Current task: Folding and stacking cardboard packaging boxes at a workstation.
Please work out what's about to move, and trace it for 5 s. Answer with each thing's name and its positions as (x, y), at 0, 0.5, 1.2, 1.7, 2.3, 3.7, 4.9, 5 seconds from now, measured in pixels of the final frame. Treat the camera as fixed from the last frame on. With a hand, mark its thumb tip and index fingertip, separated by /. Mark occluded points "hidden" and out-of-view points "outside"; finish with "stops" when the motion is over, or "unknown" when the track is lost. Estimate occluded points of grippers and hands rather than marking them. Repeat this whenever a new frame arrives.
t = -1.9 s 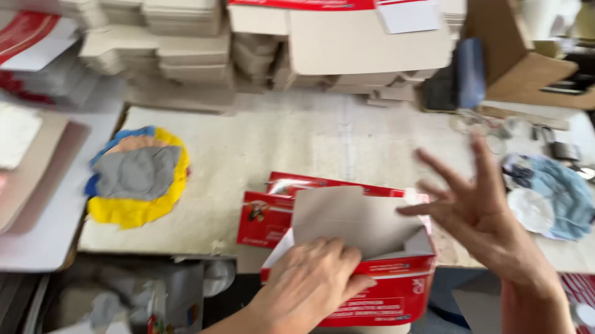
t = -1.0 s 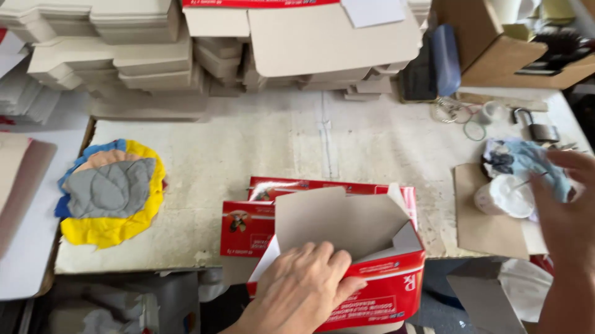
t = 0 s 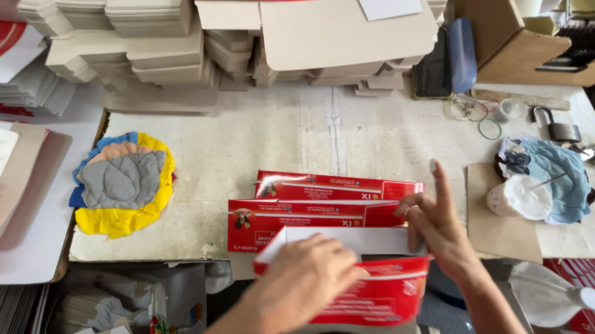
red and white cardboard box: (349, 274) (330, 239) (254, 205) stops
red and white cardboard box: (325, 17) (325, 17) (312, 7) (343, 198) (310, 251) (325, 239) (344, 236) (346, 236)
left hand: (357, 271)/(340, 267) (313, 213)/(305, 176) (320, 221)/(316, 186) (262, 196)/(265, 181) (229, 202)/(252, 176) (266, 202)/(236, 158) (315, 246)/(274, 201) (314, 248)/(274, 201)
right hand: (416, 215)/(436, 166) (371, 180)/(372, 148) (378, 20)/outside (477, 194)/(503, 157) (378, 194)/(387, 165) (375, 228)/(413, 182) (459, 208)/(453, 188) (437, 202)/(429, 188)

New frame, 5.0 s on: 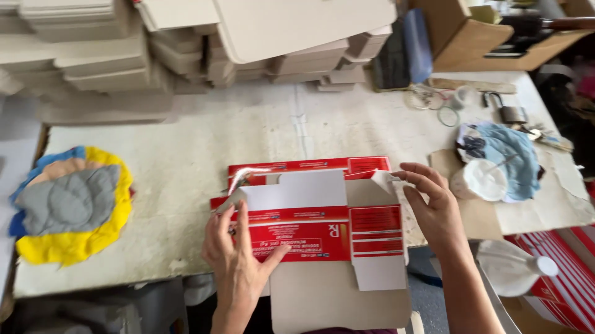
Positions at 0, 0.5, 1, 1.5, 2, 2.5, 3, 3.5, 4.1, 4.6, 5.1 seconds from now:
red and white cardboard box: (314, 239) (315, 243) (317, 238) (310, 253) (317, 269) (329, 269) (340, 285) (335, 276) (330, 280) (335, 277) (314, 249)
left hand: (288, 249)/(240, 207) (289, 252)/(240, 210) (290, 254)/(248, 235) (296, 266)/(266, 226) (299, 225)/(306, 218) (356, 295)/(331, 283) (357, 300)/(339, 292) (343, 281)/(320, 274) (337, 275)/(318, 261) (340, 289)/(320, 280) (281, 239)/(259, 192)
right hand: (405, 190)/(397, 177) (405, 196)/(394, 192) (263, 209)/(238, 200) (374, 220)/(397, 187) (363, 264)/(365, 198) (325, 228)/(302, 154) (357, 252)/(337, 205) (335, 229)/(305, 157) (320, 228)/(281, 172) (404, 205)/(418, 161) (353, 197)/(364, 166)

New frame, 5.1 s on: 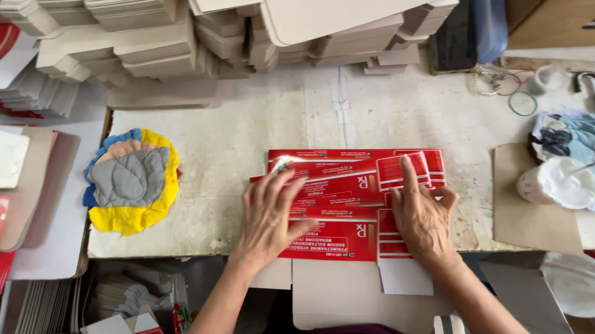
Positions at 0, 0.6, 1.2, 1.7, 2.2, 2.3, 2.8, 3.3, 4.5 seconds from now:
stack of folded red boxes: (349, 174) (336, 236) (346, 184) (357, 204) (344, 190) (336, 185) (354, 212) (363, 191) (370, 190)
multicolored round cloth pad: (132, 180) (132, 180) (132, 180) (132, 180) (132, 180) (132, 180) (132, 180) (123, 181) (204, 169)
left hand: (315, 225)/(297, 176) (319, 261)/(311, 188) (320, 216)/(315, 143) (333, 238)/(314, 222) (283, 220)/(269, 187) (260, 223)/(246, 170) (251, 263)/(188, 159) (178, 180)/(167, 166) (218, 218)/(225, 199)
right hand: (395, 190)/(411, 157) (352, 259)/(337, 168) (386, 214)/(384, 106) (386, 155)/(367, 129) (412, 207)/(430, 102) (410, 209)/(434, 101) (453, 222)/(470, 162) (443, 219)/(513, 146) (443, 200)/(450, 198)

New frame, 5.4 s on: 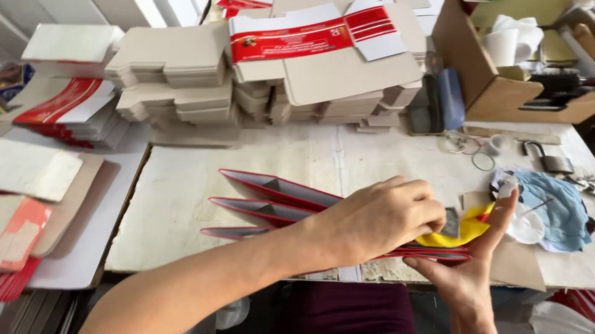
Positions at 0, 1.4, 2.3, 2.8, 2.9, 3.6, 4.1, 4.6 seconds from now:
stack of folded red boxes: (330, 223) (333, 237) (314, 234) (313, 234) (307, 242) (338, 244) (365, 235) (340, 230)
multicolored round cloth pad: (446, 225) (423, 215) (423, 230) (418, 231) (417, 231) (157, 127) (179, 182) (179, 182)
left hand: (430, 233)/(435, 227) (390, 240)/(408, 226) (393, 254)/(412, 246) (386, 249)/(394, 240) (382, 249)/(384, 238) (98, 108)/(99, 100) (234, 307)/(204, 206) (271, 203)/(267, 185)
right hand: (409, 257)/(511, 195) (401, 250)/(502, 178) (394, 245)/(505, 197) (394, 247)/(500, 196) (395, 244)/(501, 192) (413, 251)/(524, 207) (447, 241)/(454, 231) (426, 205)/(471, 174)

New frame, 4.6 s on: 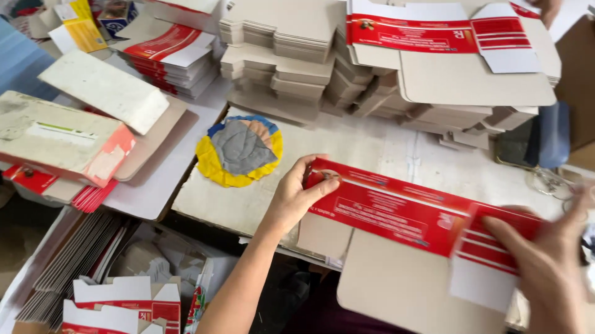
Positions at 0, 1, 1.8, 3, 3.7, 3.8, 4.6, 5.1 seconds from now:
stack of folded red boxes: (414, 227) (311, 199) stops
red and white cardboard box: (442, 45) (435, 35) (468, 129) (403, 256) (379, 239) (377, 239) (387, 250) (390, 250)
left hand: (335, 187)/(330, 168) (395, 226)/(393, 199) (343, 194)/(351, 165) (337, 217)/(350, 214) (325, 198)/(314, 162) (326, 199)/(307, 162) (353, 248)/(332, 197) (353, 249)/(333, 197)
right hand: (490, 222)/(546, 199) (463, 64)/outside (559, 201)/(575, 187) (491, 218)/(534, 196) (421, 244)/(472, 205) (421, 244)/(471, 206) (498, 228)/(496, 206) (494, 240)/(475, 229)

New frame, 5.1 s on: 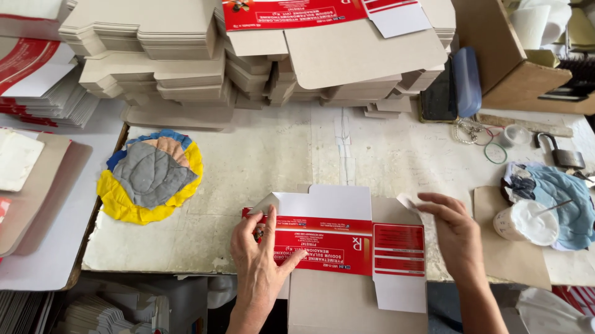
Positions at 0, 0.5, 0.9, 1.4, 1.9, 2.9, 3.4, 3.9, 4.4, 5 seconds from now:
red and white cardboard box: (339, 250) (331, 252) (319, 251) (323, 263) (344, 271) (349, 283) (323, 253) (316, 251) (316, 251) hidden
red and white cardboard box: (335, 20) (335, 20) (335, 20) (335, 20) (335, 20) (335, 20) (335, 20) (334, 22) (333, 117) (332, 245)
left hand: (306, 256)/(270, 210) (310, 256)/(273, 229) (305, 259)/(273, 233) (329, 193)/(339, 165) (356, 284)/(334, 266) (350, 273)/(339, 265) (323, 233)/(297, 190) (331, 235)/(330, 203) (283, 210)/(289, 186) (241, 217)/(257, 205)
right hand: (434, 215)/(416, 208) (304, 216)/(274, 206) (365, 209)/(353, 173) (401, 226)/(458, 197) (380, 260)/(374, 183) (415, 223)/(427, 177) (373, 200)/(360, 170) (381, 46)/outside unknown

